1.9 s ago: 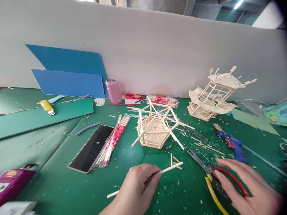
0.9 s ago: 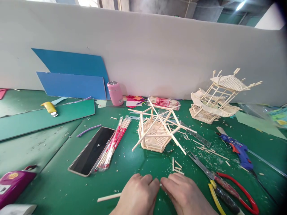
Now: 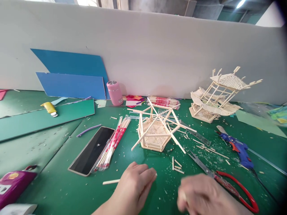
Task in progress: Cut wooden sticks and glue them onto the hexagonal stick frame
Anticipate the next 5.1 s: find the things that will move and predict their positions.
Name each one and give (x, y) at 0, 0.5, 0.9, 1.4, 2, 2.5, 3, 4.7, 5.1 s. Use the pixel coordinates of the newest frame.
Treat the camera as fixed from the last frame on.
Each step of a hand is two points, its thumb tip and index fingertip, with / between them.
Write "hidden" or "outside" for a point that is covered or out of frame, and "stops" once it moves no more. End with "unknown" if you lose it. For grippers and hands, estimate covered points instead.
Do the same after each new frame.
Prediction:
long wooden stick: (129, 179) (122, 176) stops
short wooden stick piece: hidden (173, 177) (169, 177) (176, 164) (167, 160) (166, 161) (173, 173) (159, 181) (155, 164)
left hand: (152, 175)/(155, 183) (143, 174)/(144, 180) (144, 177)/(148, 177) (141, 151)/(139, 141) (145, 141)/(149, 140) (143, 142)/(147, 140) unknown

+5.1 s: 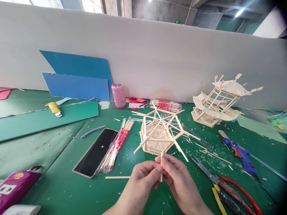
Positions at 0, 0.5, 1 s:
short wooden stick piece: (162, 167) (162, 155) (161, 153)
left hand: (166, 166)/(166, 180) (165, 152)/(166, 165) (166, 151)/(165, 163)
right hand: (162, 159)/(156, 166) (163, 148)/(157, 148) (166, 151)/(159, 147)

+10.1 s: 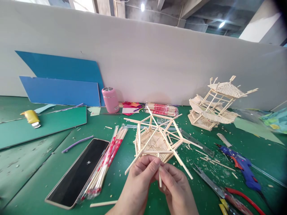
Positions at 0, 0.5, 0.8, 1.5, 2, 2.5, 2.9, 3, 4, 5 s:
left hand: (161, 158)/(161, 165) (161, 159)/(162, 166) (162, 159)/(162, 165) (161, 158)/(161, 166) (160, 158)/(161, 167) (160, 158)/(162, 167) (160, 158)/(161, 166) (161, 159)/(162, 167) (161, 159)/(162, 167) (156, 154)/(157, 157)

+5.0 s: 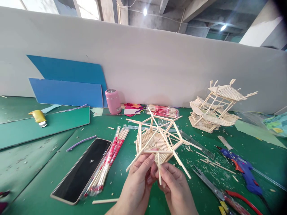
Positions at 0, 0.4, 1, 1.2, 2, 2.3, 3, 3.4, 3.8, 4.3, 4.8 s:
left hand: (157, 154)/(158, 157) (158, 155)/(158, 150) (156, 155)/(157, 153) (155, 155)/(158, 153) (158, 156)/(158, 152) (159, 157)/(159, 152) (160, 158)/(158, 154) stops
right hand: (161, 167)/(158, 180) (161, 166)/(159, 179) (161, 166)/(158, 178) (161, 166)/(159, 179) (161, 167)/(158, 180) (162, 166)/(159, 180) (159, 169)/(159, 183) stops

